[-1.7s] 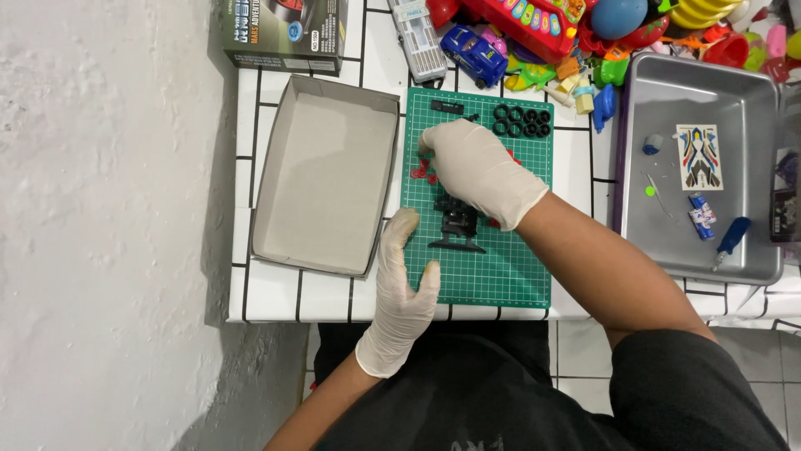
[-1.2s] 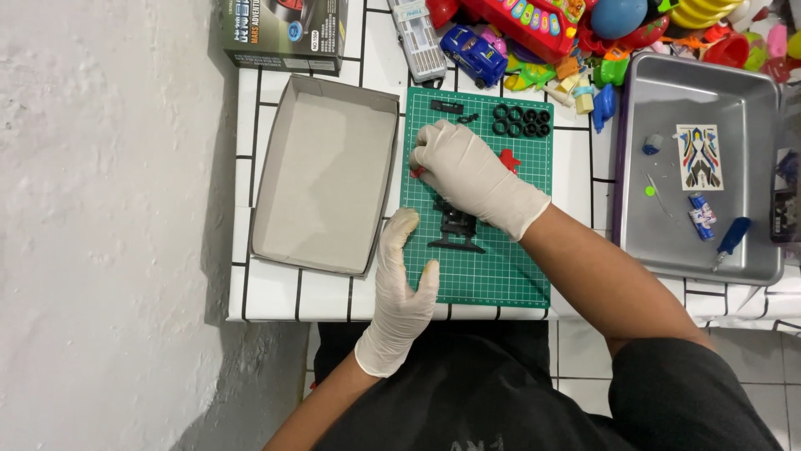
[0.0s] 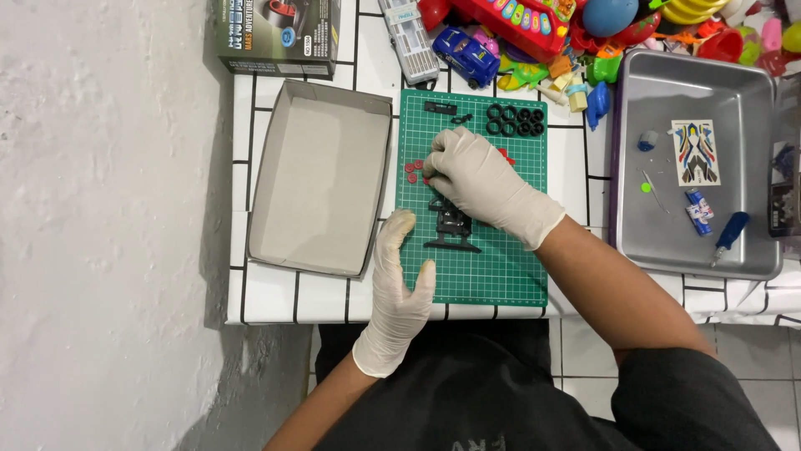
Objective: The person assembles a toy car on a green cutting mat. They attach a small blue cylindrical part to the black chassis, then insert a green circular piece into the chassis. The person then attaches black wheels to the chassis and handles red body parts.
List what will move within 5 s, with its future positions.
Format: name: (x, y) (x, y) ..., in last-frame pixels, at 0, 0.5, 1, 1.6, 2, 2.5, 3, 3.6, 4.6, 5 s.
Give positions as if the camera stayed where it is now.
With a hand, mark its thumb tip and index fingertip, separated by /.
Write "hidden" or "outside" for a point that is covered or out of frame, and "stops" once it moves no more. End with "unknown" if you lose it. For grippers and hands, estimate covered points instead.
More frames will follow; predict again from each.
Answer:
left hand: (426, 259)/(413, 222) (425, 258)/(413, 221) (423, 260)/(411, 220) (425, 260)/(411, 221) (425, 259)/(411, 220) (425, 259)/(413, 220) (447, 260)/(432, 216) (477, 267)/(440, 216) (472, 268)/(438, 212) (472, 276)/(439, 218)
right hand: (435, 183)/(437, 181) (427, 178)/(422, 174) (430, 180)/(423, 177) (424, 177)/(419, 173) (421, 175)/(416, 172) (427, 169)/(421, 168) (526, 241)/(529, 208) (514, 268)/(569, 209) (505, 266)/(543, 211) (504, 264)/(542, 212)

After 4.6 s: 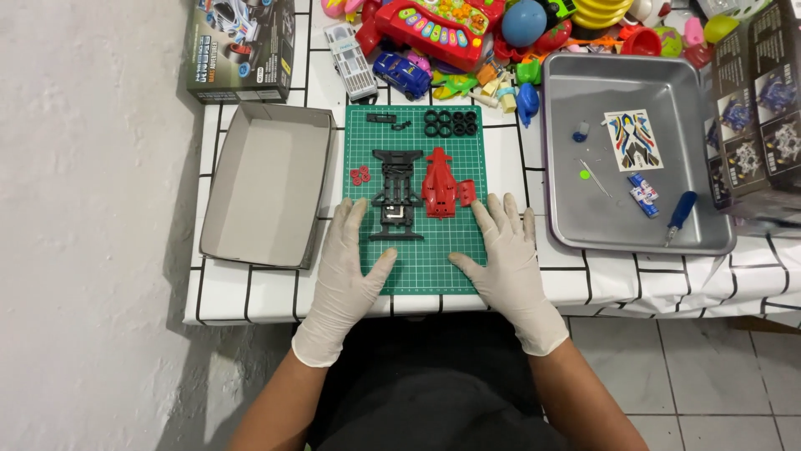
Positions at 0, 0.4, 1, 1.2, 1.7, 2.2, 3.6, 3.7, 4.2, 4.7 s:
left hand: (395, 251)/(360, 200) (399, 260)/(361, 205) (392, 258)/(360, 205) (388, 255)/(359, 205) (383, 256)/(356, 209) (382, 255)/(357, 208) (383, 253)/(360, 210) (383, 253)/(360, 210) stops
right hand: (448, 259)/(475, 201) (446, 257)/(475, 202) (444, 255)/(475, 198) (450, 246)/(475, 199) (458, 241)/(477, 202) (461, 241)/(478, 204) (591, 184)/(585, 160) (625, 158)/(621, 132) (609, 126)/(604, 124) (579, 138)/(575, 136)

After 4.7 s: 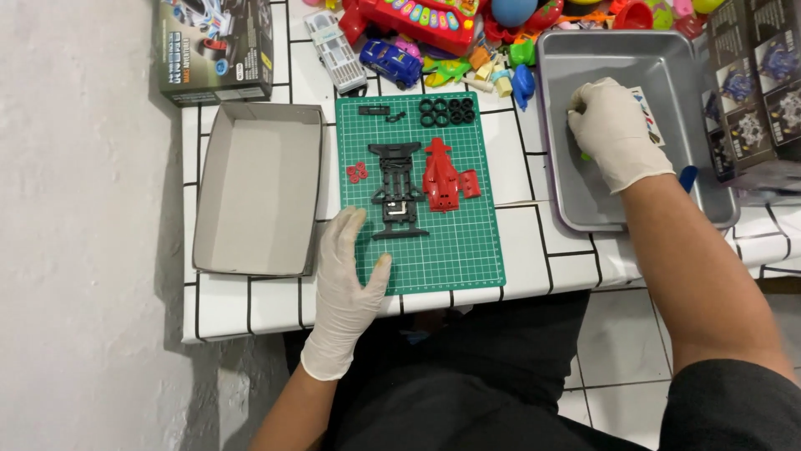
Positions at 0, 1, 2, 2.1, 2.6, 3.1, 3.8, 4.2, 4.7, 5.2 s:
small silver motor with blue cap: hidden hidden (471, 258) (469, 255) (455, 240) (447, 237) (448, 235) hidden hidden hidden
left hand: (386, 252)/(361, 214) (383, 253)/(364, 214) (467, 267)/(466, 240) (470, 269)/(468, 240) (455, 242)/(451, 231) (448, 241)/(442, 227) (451, 244)/(444, 231) stops
right hand: (577, 116)/(573, 114) (453, 241)/(443, 243) (476, 268)/(456, 233) (479, 262)/(467, 227) (456, 247)/(455, 230) (449, 243)/(443, 228) (462, 223)/(463, 221) (443, 233)/(460, 254) (443, 238)/(460, 257) (446, 239)/(461, 257)

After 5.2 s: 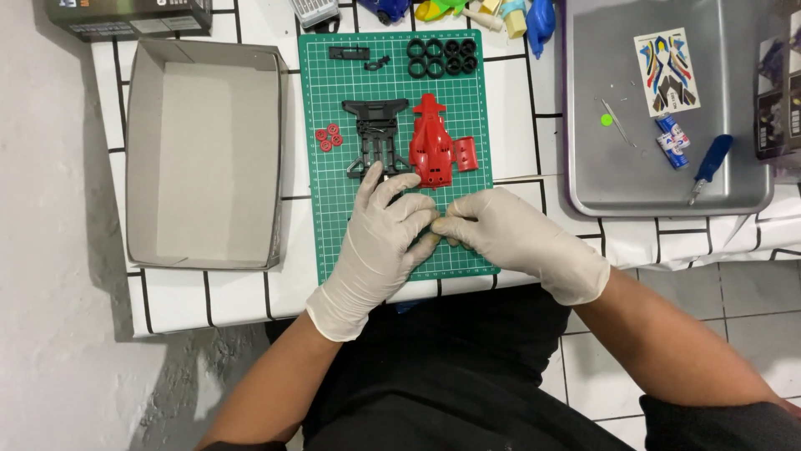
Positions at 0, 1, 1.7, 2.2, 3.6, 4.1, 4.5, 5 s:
small silver motor with blue cap: hidden (451, 279) (443, 317) (439, 310) (438, 282) (437, 282) (435, 272) (440, 281)
left hand: (442, 230)/(434, 219) (460, 288)/(463, 277) (461, 334)/(457, 300) (460, 324)/(450, 307) (454, 298)/(440, 291) (456, 307)/(443, 286) (453, 290)/(440, 279) (454, 297)/(444, 284)
right hand: (437, 225)/(453, 245) (463, 318)/(486, 282) (462, 342)/(480, 317) (452, 324)/(464, 313) (451, 286)/(446, 289) (444, 283)/(441, 285) (446, 276)/(440, 279) (448, 276)/(438, 282)

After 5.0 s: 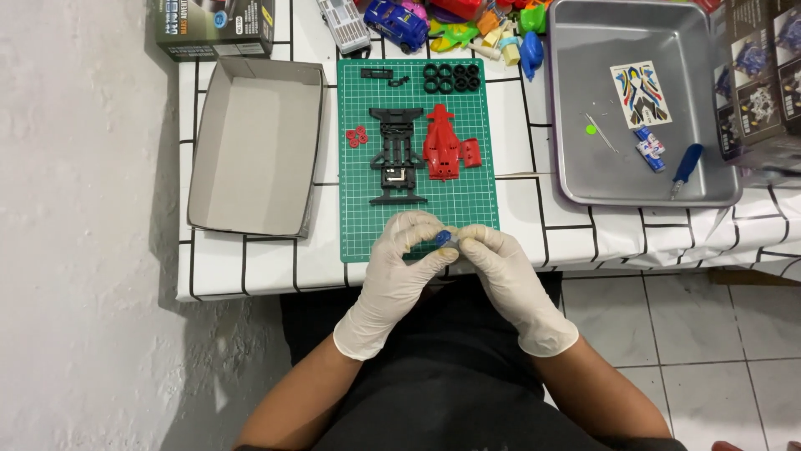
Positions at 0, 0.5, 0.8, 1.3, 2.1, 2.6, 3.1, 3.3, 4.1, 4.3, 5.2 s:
small silver motor with blue cap: (447, 239) (449, 241) (444, 240) (436, 247) (470, 201) (473, 203) (472, 190) (479, 192) (450, 206) stops
left hand: (458, 249)/(450, 241) (448, 245)/(443, 234) (443, 239)/(440, 230) (436, 244)/(437, 226) (388, 205)/(380, 169) (383, 203)/(385, 174) (384, 205)/(385, 175) (385, 204)/(381, 176) (386, 203)/(379, 176) (384, 200)/(379, 176) (379, 202)/(380, 181)
right hand: (454, 236)/(445, 244) (460, 238)/(451, 249) (454, 239)/(447, 250) (441, 253)/(436, 249) (468, 213)/(468, 189) (470, 215)/(471, 190) (480, 193)/(468, 167) (472, 208)/(477, 168) (476, 202)/(473, 182) (619, 145)/(614, 133) (606, 136)/(609, 146)

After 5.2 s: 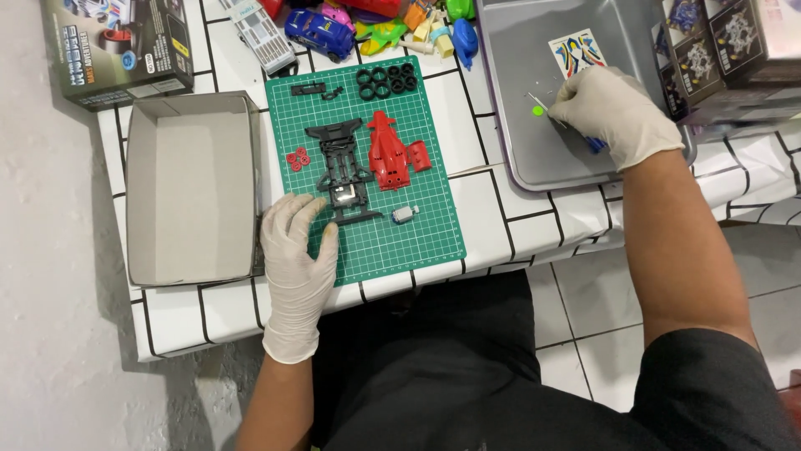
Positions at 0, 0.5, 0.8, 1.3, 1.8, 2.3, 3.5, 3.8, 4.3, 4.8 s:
left hand: (328, 224)/(322, 203) (329, 223)/(324, 202) (330, 224)/(325, 205) (328, 225)/(324, 206) (330, 225)/(324, 207) (326, 225)/(321, 208) (321, 251)/(291, 220) (322, 251)/(291, 220) (321, 251)/(292, 220) (313, 248)/(284, 215)
right hand: (553, 114)/(558, 123) (583, 121)/(577, 119) (583, 104)/(583, 114) (560, 91)/(551, 94) (572, 75)/(562, 76) (567, 85)/(557, 95) (314, 201)/(320, 197) (314, 206)/(319, 198) (316, 207)/(315, 200) (393, 113)/(386, 111)

